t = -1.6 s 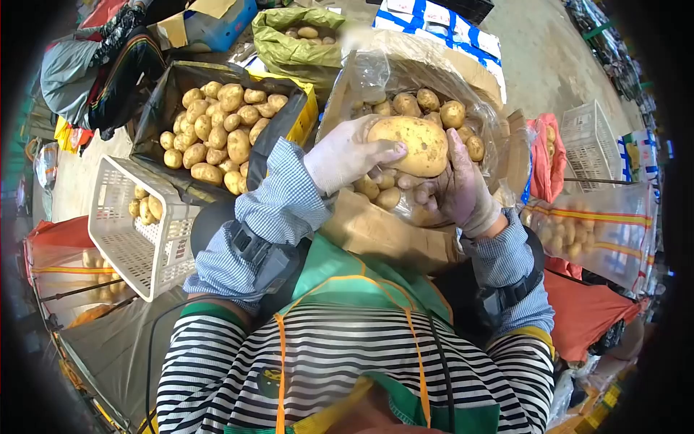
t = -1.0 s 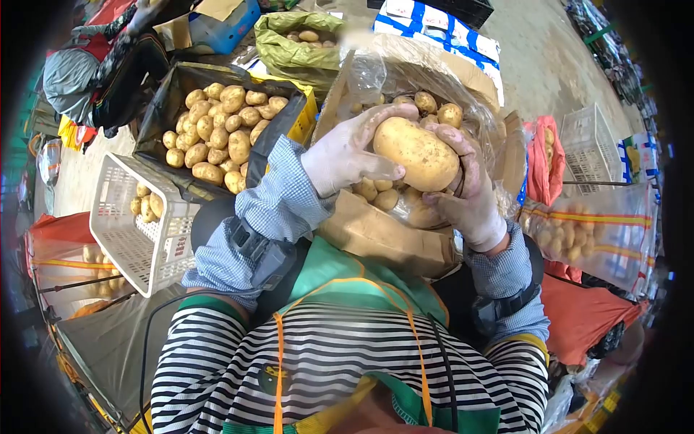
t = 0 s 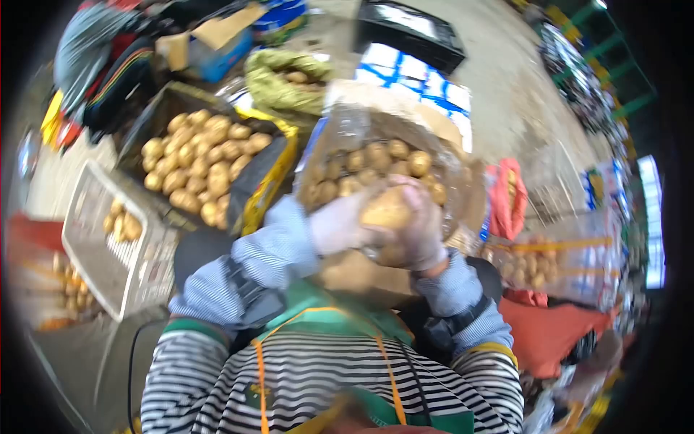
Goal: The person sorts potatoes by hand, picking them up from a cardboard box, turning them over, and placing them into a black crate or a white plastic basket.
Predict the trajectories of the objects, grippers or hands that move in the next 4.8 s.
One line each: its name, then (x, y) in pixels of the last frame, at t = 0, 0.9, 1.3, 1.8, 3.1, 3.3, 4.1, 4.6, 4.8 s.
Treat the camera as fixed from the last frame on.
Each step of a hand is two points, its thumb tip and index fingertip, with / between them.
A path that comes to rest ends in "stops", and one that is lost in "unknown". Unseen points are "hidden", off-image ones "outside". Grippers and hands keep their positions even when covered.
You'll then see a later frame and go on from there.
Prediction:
smooth yellow potato: hidden hidden hidden (358, 179) (386, 192) (353, 168) (343, 170) hidden hidden
left hand: (390, 239)/(388, 189) (279, 131)/(301, 126) (295, 130)/(309, 126) (319, 134)/(324, 134) (382, 194)/(389, 178) (336, 151)/(367, 158) (338, 191)/(347, 149) (207, 138)/(181, 122) (177, 114)/(169, 110)
right hand: (383, 214)/(401, 177) (372, 206)/(370, 194) (349, 233)/(349, 218) (368, 193)/(359, 168) (406, 198)/(410, 182) (388, 202)/(386, 191) (363, 182)/(357, 161) (385, 177)/(378, 174) (383, 178)/(378, 175)

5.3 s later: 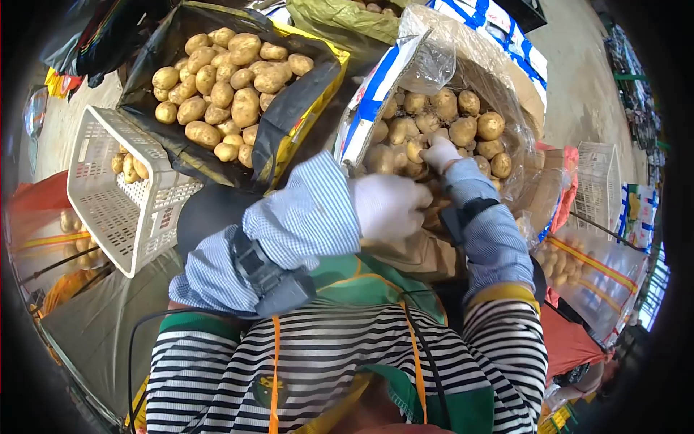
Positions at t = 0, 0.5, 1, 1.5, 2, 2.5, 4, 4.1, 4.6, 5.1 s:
oval yellow potato: hidden (412, 164) (363, 129) (362, 150) (361, 123) (350, 117) (352, 111) (351, 107) (347, 103) (334, 109)
plump yellow potato: hidden hidden hidden (401, 120) (391, 75) (372, 63) (343, 52) (340, 48) (334, 50) (327, 48)
plastic-lined cardboard box: (445, 146) (445, 146) (428, 150) (426, 155) (427, 149) (428, 151) (437, 145) stops
left hand: (427, 219)/(431, 213) (418, 178)/(406, 134) (368, 107)/(379, 99) (405, 134)/(403, 102) (361, 53)/(399, 76) (337, 49)/(384, 70) (320, 39)/(373, 52) (316, 38)/(372, 47) (295, 36)/(366, 49) (288, 43)/(365, 51)
right hand: (421, 150)/(425, 145) (410, 166)/(403, 171) (385, 135)/(396, 126) (408, 115)/(399, 142) (375, 194)/(366, 186) (372, 175)/(369, 173) (409, 83)/(410, 86) (425, 89)/(420, 84) (388, 94)/(395, 86) (404, 99)/(414, 87)

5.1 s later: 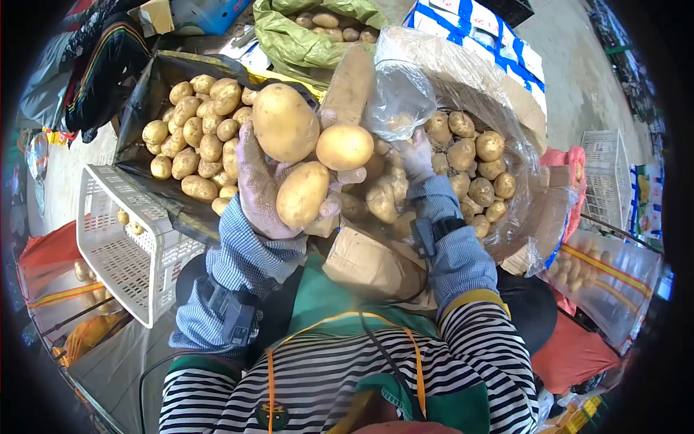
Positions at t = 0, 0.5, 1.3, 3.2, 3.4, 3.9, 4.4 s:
oval yellow potato: (303, 194) (284, 206) (337, 287) hidden hidden hidden hidden
plump yellow potato: (285, 123) (274, 130) (340, 215) hidden hidden hidden hidden
small round potato: (345, 146) (319, 160) (387, 265) hidden hidden hidden hidden
small yellow potato: hidden (427, 56) (421, 281) hidden hidden hidden hidden
plastic-lined cardboard box: (434, 168) (434, 168) (434, 168) (434, 168) (431, 185) (433, 188) (422, 188)
left hand: (242, 125)/(328, 117) (265, 199)/(293, 130) (288, 242)/(379, 198) (400, 227)/(408, 211) (335, 135)/(335, 137) (308, 137)/(312, 140) (350, 145)/(347, 151)
right hand: (394, 134)/(403, 117) (414, 70)/(438, 40) (388, 276)/(449, 210) (507, 273)/(501, 259) (500, 260)/(495, 252) (420, 196)/(423, 194) (378, 215)/(387, 213)

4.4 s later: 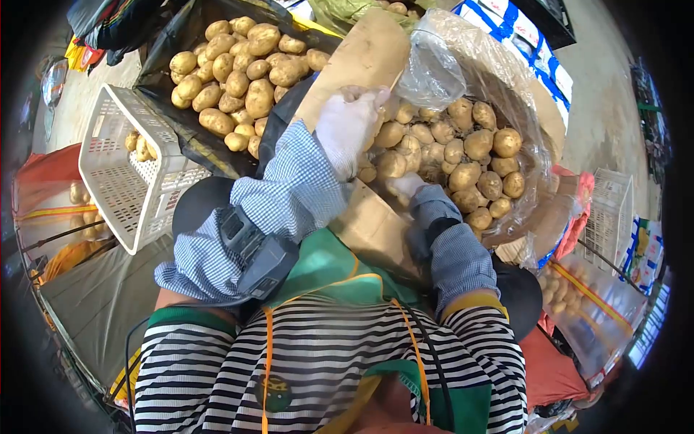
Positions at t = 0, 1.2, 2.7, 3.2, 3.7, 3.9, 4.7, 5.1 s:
large blotchy potato: hidden (477, 168) (468, 201) (135, 168) (150, 154) stops
large flat potato: hidden hidden hidden hidden hidden hidden (411, 177) (486, 206)
plastic-lined cardboard box: (439, 157) (446, 169) (446, 169) (446, 169) (446, 169) (451, 176) (447, 169) (463, 189)
left hand: (385, 92)/(378, 100) (409, 161)/(435, 121) (398, 324)/(445, 195) (120, 167)/(128, 163) (432, 162)/(449, 119) (418, 136)/(409, 126) (396, 121)/(405, 109) (463, 235)/(483, 166)
right hand: (387, 183)/(395, 184) (471, 199)/(470, 162) (522, 165)/(503, 161) (505, 168)/(483, 158) (466, 189)/(471, 164) (471, 177)/(479, 150) (410, 176)/(411, 164) (482, 239)/(504, 177)

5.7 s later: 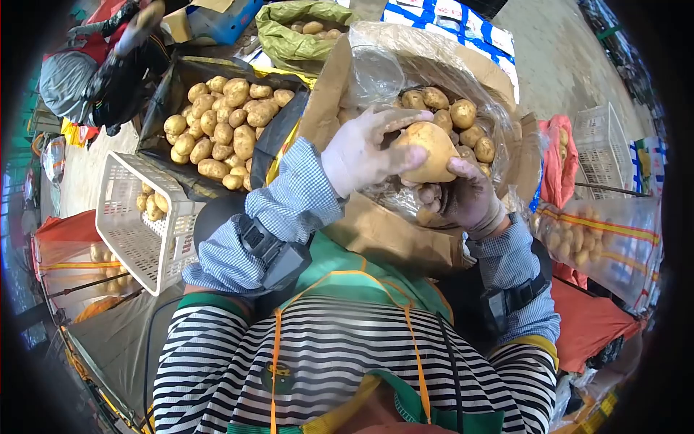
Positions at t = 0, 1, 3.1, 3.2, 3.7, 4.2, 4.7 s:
large scuffed potato: hidden hidden (348, 172) (355, 165) (397, 162) (423, 147) (420, 134)
plastic-lined cardboard box: (418, 154) (418, 154) (404, 146) (404, 147) (417, 152) stops
left hand: (428, 155)/(423, 122) (413, 152)/(419, 111) (322, 103)/(334, 97) (323, 99)/(334, 94) (393, 166)/(400, 127) (424, 162)/(424, 114) (412, 140)/(414, 95)
right hand: (454, 161)/(417, 155) (432, 189)/(436, 121) (357, 185)/(358, 173) (365, 178)/(360, 165) (394, 192)/(416, 135) (452, 145)/(451, 120) (445, 162)/(441, 117)

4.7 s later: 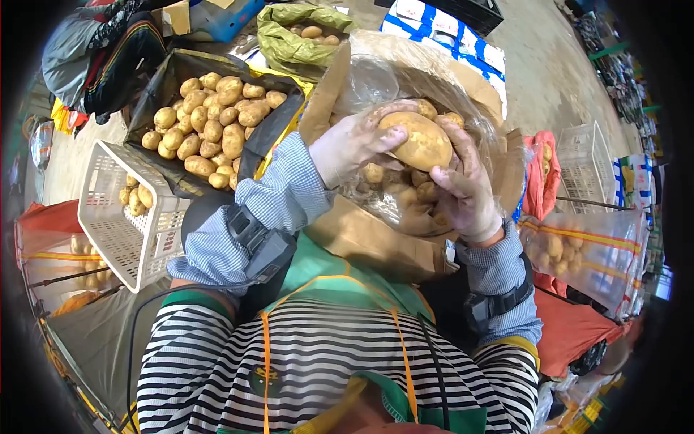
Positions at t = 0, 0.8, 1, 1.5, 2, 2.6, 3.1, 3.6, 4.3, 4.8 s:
large scuffed potato: (415, 141) (412, 150) (417, 158) (418, 157) (426, 147) (648, 261) hidden hidden hidden hidden
plastic-lined cardboard box: (407, 161) (407, 161) (407, 161) (407, 161) (407, 161) (411, 164) (400, 151) (392, 142) (406, 161) (406, 161)
left hand: (409, 146)/(411, 104) (415, 169)/(424, 116) (395, 161)/(421, 124) (415, 167)/(427, 125) (393, 129)/(403, 112) (338, 104)/(356, 96) (323, 94)/(336, 88) (332, 99)/(343, 90) (400, 145)/(398, 126) (405, 131)/(390, 123)
right hand: (437, 169)/(435, 127) (437, 159)/(420, 150) (439, 169)/(415, 157) (444, 151)/(419, 146) (464, 142)/(427, 142) (655, 264)/(656, 240) (378, 169)/(379, 167) (364, 174)/(364, 176) (444, 147)/(391, 148) (418, 186)/(420, 142)

